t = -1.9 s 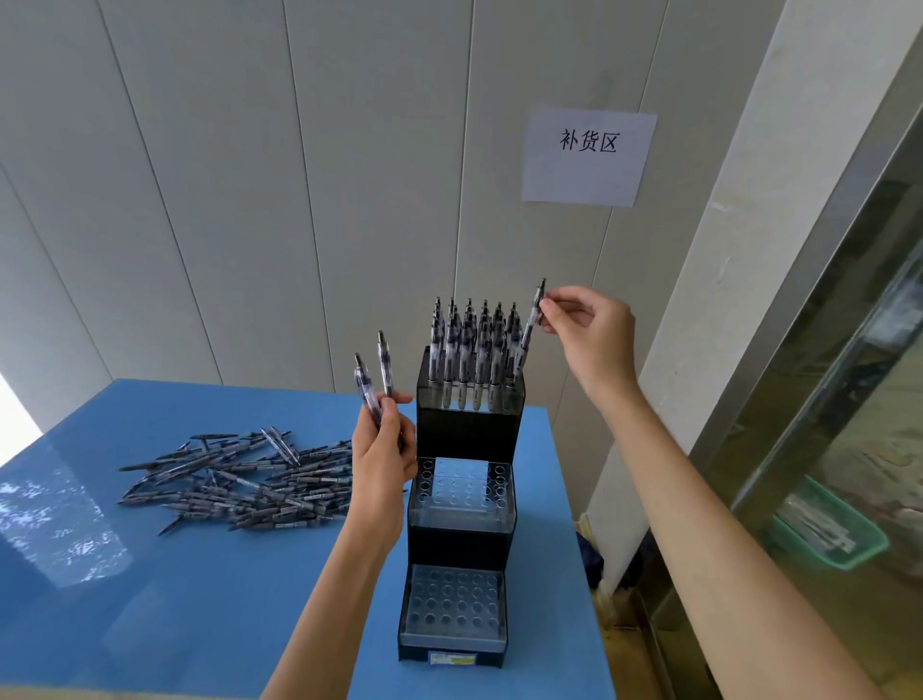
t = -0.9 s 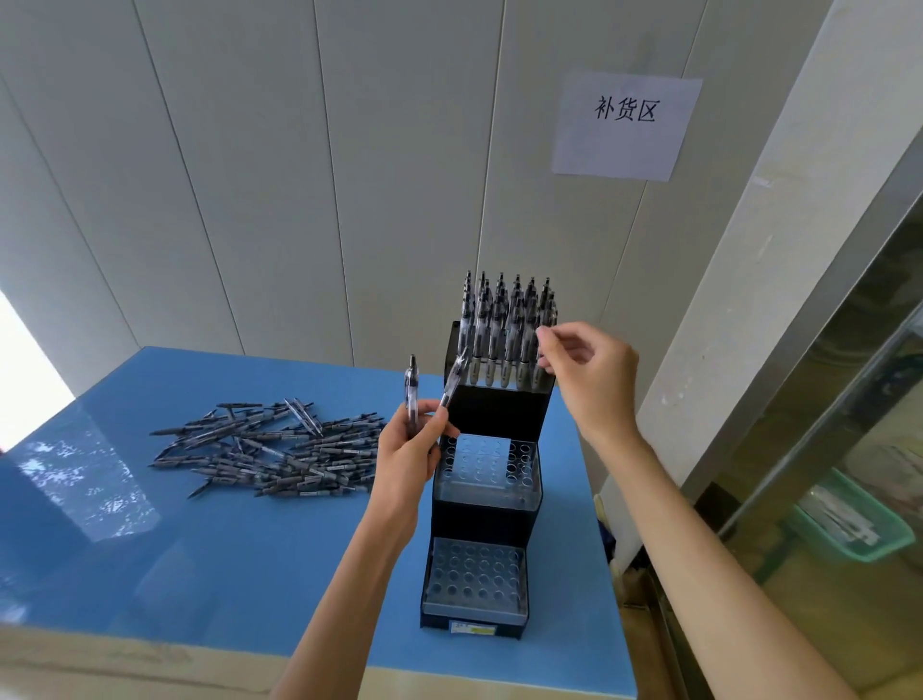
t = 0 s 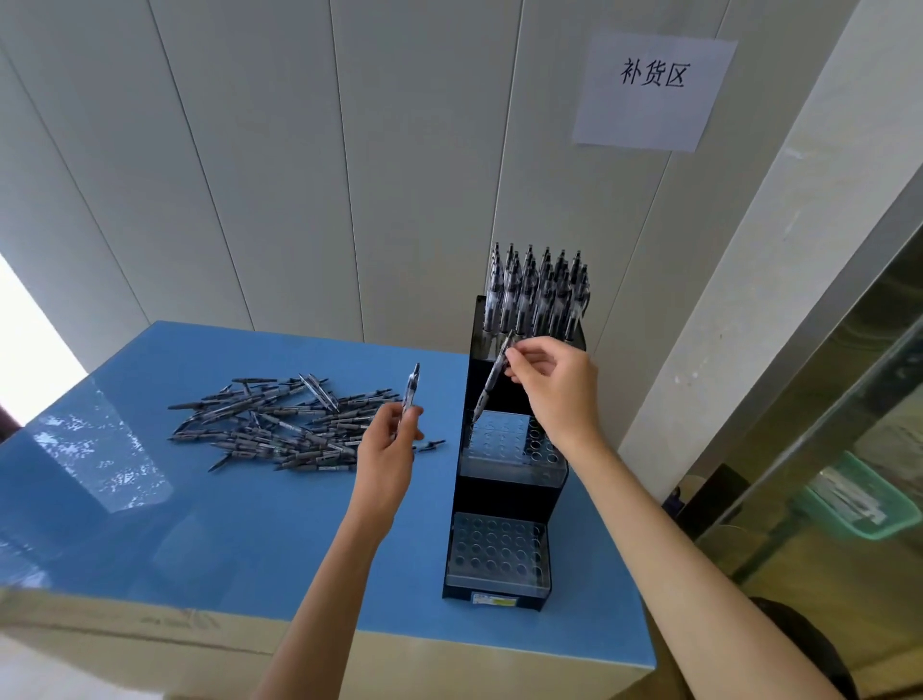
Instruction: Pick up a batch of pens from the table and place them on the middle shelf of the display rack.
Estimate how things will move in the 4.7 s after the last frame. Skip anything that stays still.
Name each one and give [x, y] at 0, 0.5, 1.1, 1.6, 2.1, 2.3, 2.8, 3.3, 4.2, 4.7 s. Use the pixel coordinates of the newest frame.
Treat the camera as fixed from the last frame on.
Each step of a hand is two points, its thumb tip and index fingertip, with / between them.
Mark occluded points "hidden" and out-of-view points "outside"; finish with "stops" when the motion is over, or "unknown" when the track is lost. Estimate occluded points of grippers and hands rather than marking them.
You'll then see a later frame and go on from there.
black gel pen: [492, 378] [481, 387] [475, 404] stops
black gel pen: [408, 395] [406, 393] [434, 390] [471, 384] [494, 383] [497, 382] [494, 390] [491, 407] stops
left hand: [412, 406]/[423, 416] [410, 403]/[413, 416] [433, 405]/[442, 413] [470, 397]/[470, 395] [445, 429]/[433, 399] [447, 429]/[436, 400] [451, 431]/[442, 405] [444, 443]/[432, 416] [120, 560]/[96, 510] [32, 531]/[35, 488]
right hand: [512, 354]/[511, 354] [492, 363]/[490, 361] [487, 382]/[487, 392] [493, 368]/[488, 366] [505, 358]/[502, 357] [506, 359]/[504, 360] [501, 366]/[502, 375] [501, 392]/[507, 401] [294, 491]/[304, 459] [224, 495]/[241, 468]

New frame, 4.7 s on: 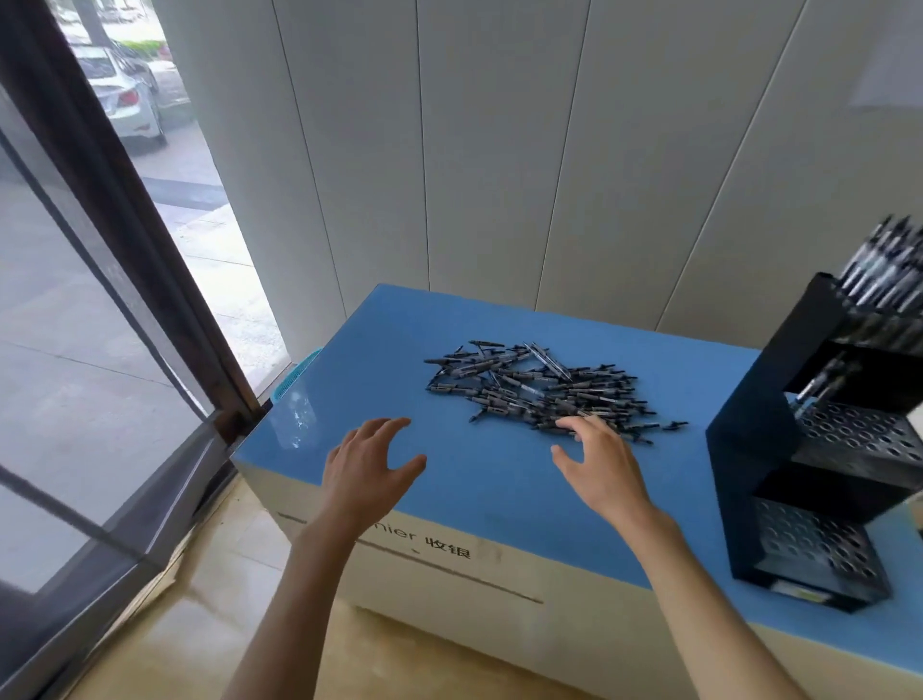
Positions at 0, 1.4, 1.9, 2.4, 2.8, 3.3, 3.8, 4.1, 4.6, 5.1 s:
bunch of black gel pens: hidden [494, 396] [489, 400] [476, 407] [456, 389] [425, 352] [422, 375] [444, 350] [537, 366] [694, 441]
left hand: [422, 450]/[407, 415] [508, 418]/[512, 398] [494, 404]/[496, 398] [477, 417]/[464, 410] [453, 393]/[453, 394] [451, 355]/[425, 363] [437, 379]/[422, 394] [455, 365]/[448, 369] [543, 382]/[533, 385] [707, 458]/[703, 472]
right hand: [555, 444]/[559, 422] [584, 445]/[593, 431] [595, 449]/[603, 437] [571, 435]/[573, 423] [534, 423]/[534, 411] [523, 405]/[521, 395] [499, 385]/[496, 376] [513, 390]/[512, 381] [592, 425]/[594, 413] [801, 561]/[800, 537]

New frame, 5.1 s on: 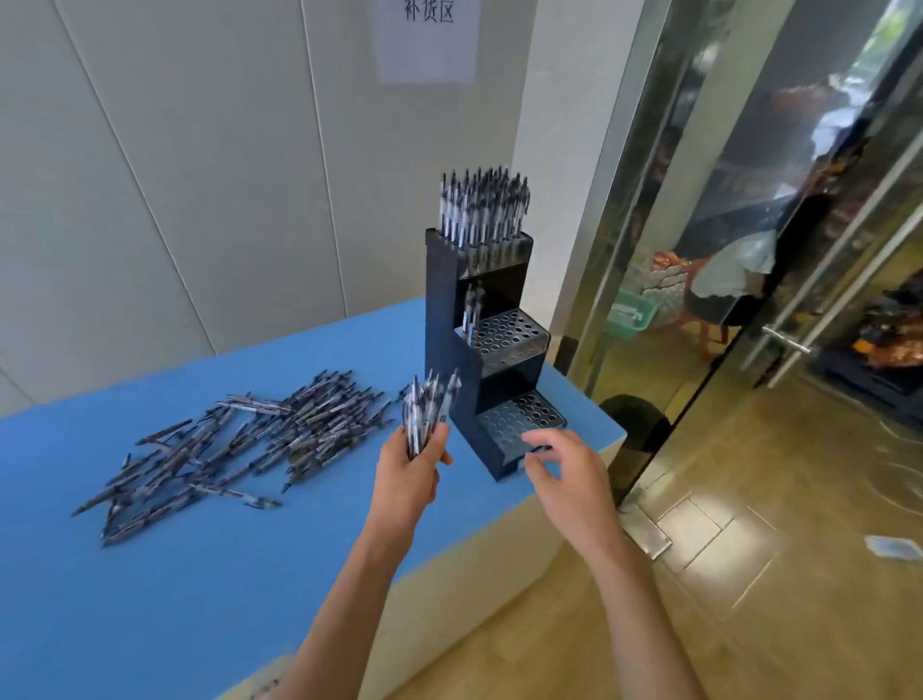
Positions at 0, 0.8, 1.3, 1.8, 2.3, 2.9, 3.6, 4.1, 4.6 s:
bunch of black gel pens: [424, 416] [512, 339] [485, 323] [445, 335] [450, 330] [463, 318] [443, 312] [444, 311] [459, 305]
black gel pen: hidden [535, 328] [510, 305] [514, 280] [501, 293] [499, 309] stops
black gel pen: hidden hidden hidden hidden [467, 317] [484, 305] [529, 257] [514, 296] [513, 304]
black gel pen: hidden hidden hidden hidden hidden hidden hidden [483, 281] [505, 272]
left hand: [440, 424]/[443, 435] [532, 346]/[529, 359] [508, 327]/[506, 341] [460, 335]/[466, 358] [466, 334]/[471, 348] [482, 320]/[482, 335] [462, 313]/[463, 332] [454, 318]/[463, 317] [475, 307]/[479, 319]
right hand: [529, 453]/[520, 437] [562, 338]/[552, 332] [519, 300]/[513, 300] [514, 262]/[509, 258] [500, 276]/[495, 273] [504, 287]/[500, 290] [529, 241]/[523, 235] [508, 281]/[502, 276] [508, 284]/[511, 291]

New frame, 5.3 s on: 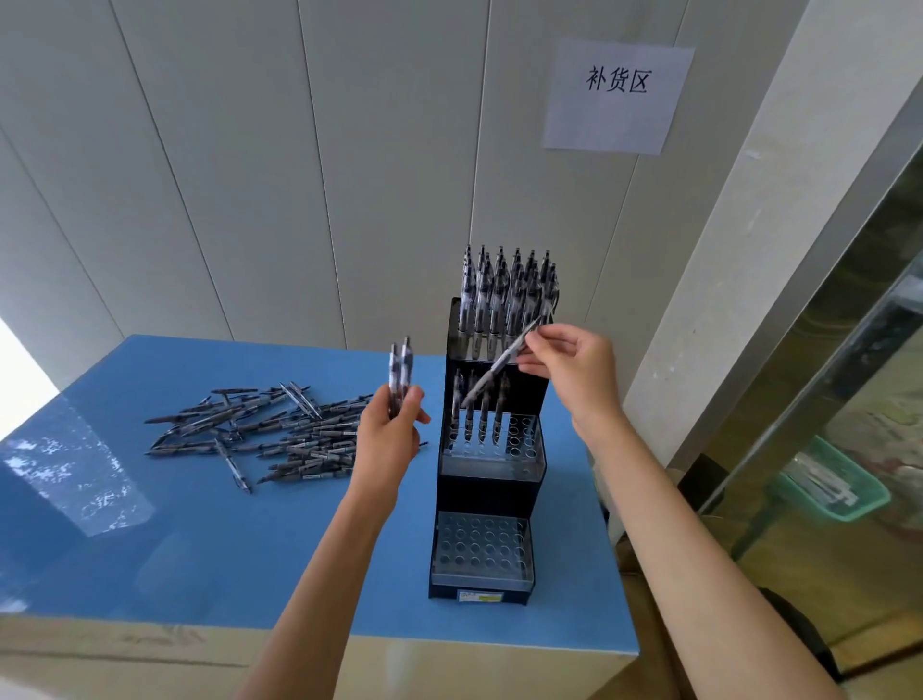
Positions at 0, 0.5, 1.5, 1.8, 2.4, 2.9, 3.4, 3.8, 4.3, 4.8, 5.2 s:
bunch of black gel pens: [399, 378] [392, 380] [453, 381] [459, 383] [412, 370] [417, 378] [448, 392] [460, 382] [456, 400] [453, 414] [455, 416]
black gel pen: [499, 364] [520, 388] [519, 412] [519, 412] [519, 412] [519, 412] hidden hidden hidden hidden hidden
black gel pen: hidden hidden [486, 379] [493, 376] [538, 389] [532, 407] hidden hidden hidden hidden hidden
left hand: [412, 388]/[422, 398] [394, 396]/[412, 397] [477, 398]/[478, 402] [476, 396]/[481, 402] [416, 375]/[430, 381] [410, 389]/[428, 397] [441, 402]/[455, 412] [411, 407]/[403, 375] [382, 407]/[374, 376] [381, 404]/[377, 374] [402, 399]/[397, 365]
right hand: [531, 343]/[526, 338] [529, 368]/[527, 359] [506, 368]/[502, 365] [514, 365]/[509, 362] [552, 365]/[549, 361] [545, 392]/[543, 397] [462, 381]/[460, 380] [475, 354]/[473, 352] [467, 374]/[463, 368] [461, 395]/[460, 394] [472, 391]/[473, 392]

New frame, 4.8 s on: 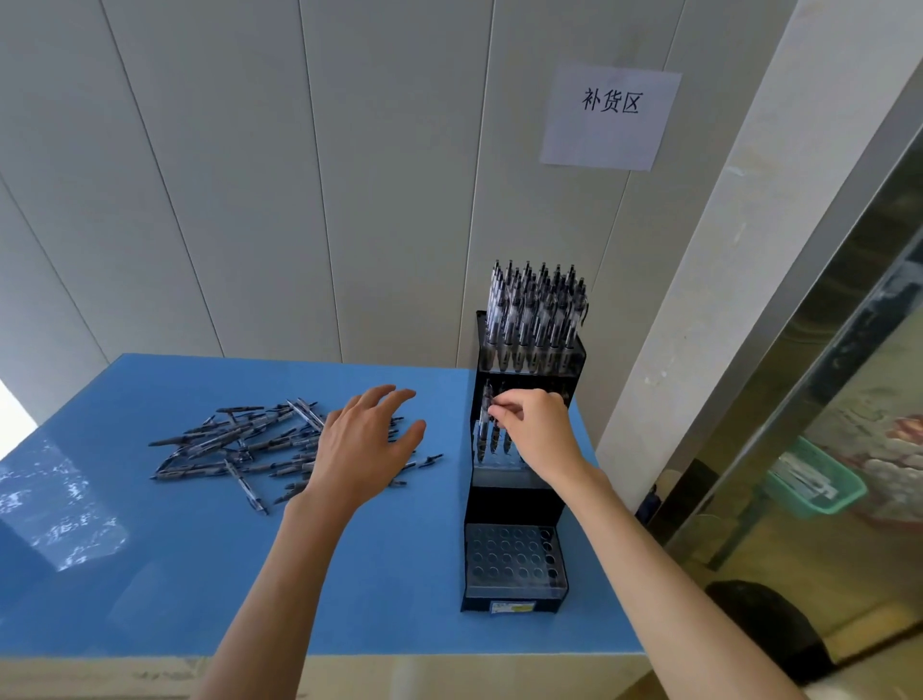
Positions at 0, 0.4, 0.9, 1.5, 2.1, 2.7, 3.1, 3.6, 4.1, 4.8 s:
bunch of black gel pens: hidden hidden hidden hidden hidden hidden [270, 463] [336, 473] [336, 475] [263, 463]
left hand: [419, 418]/[409, 389] [442, 413]/[432, 379] [471, 482]/[456, 431] [232, 530]/[218, 483] [178, 488]/[185, 457] [228, 501]/[237, 487] [272, 454]/[275, 456] [350, 480]/[342, 461] [338, 479]/[323, 476] [270, 475]/[265, 477]
right hand: [493, 407]/[490, 406] [509, 403]/[508, 404] [551, 460]/[544, 450] [371, 478]/[376, 456] [291, 453]/[297, 442] [350, 459]/[352, 453] [372, 450]/[374, 447] [394, 455]/[394, 453] [399, 460]/[400, 458] [334, 463]/[334, 461]

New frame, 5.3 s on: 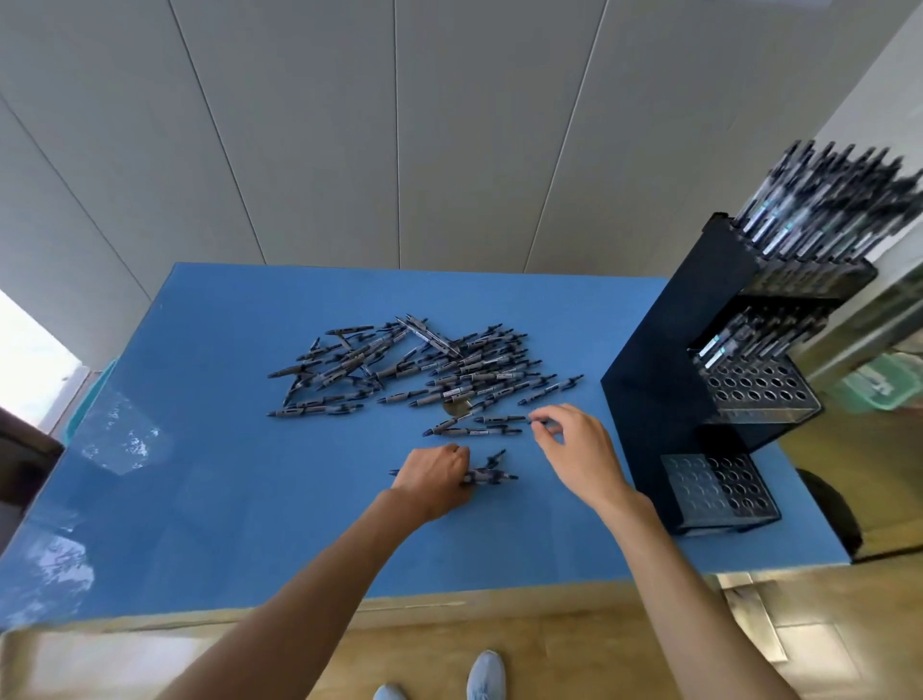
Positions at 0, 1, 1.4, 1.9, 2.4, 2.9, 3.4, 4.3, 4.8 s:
bunch of black gel pens: [469, 473] [365, 448] [442, 401] [654, 423] outside [874, 426] [818, 381] [694, 351] [702, 340]
black gel pen: hidden hidden hidden hidden hidden hidden [851, 380] [814, 332] [776, 353]
left hand: [465, 477]/[454, 466] [388, 446]/[380, 466] [467, 404]/[470, 438] [693, 448]/[658, 469] outside/[917, 545] [911, 444]/[862, 474] [844, 397]/[819, 418] [710, 359]/[712, 379] [712, 357]/[722, 368]
right hand: [535, 423]/[528, 418] [515, 450]/[509, 447] [559, 432]/[549, 423] [750, 456]/[732, 440] outside [911, 417]/[883, 410] [838, 379]/[824, 379] [812, 309]/[812, 306] [776, 324]/[774, 321]

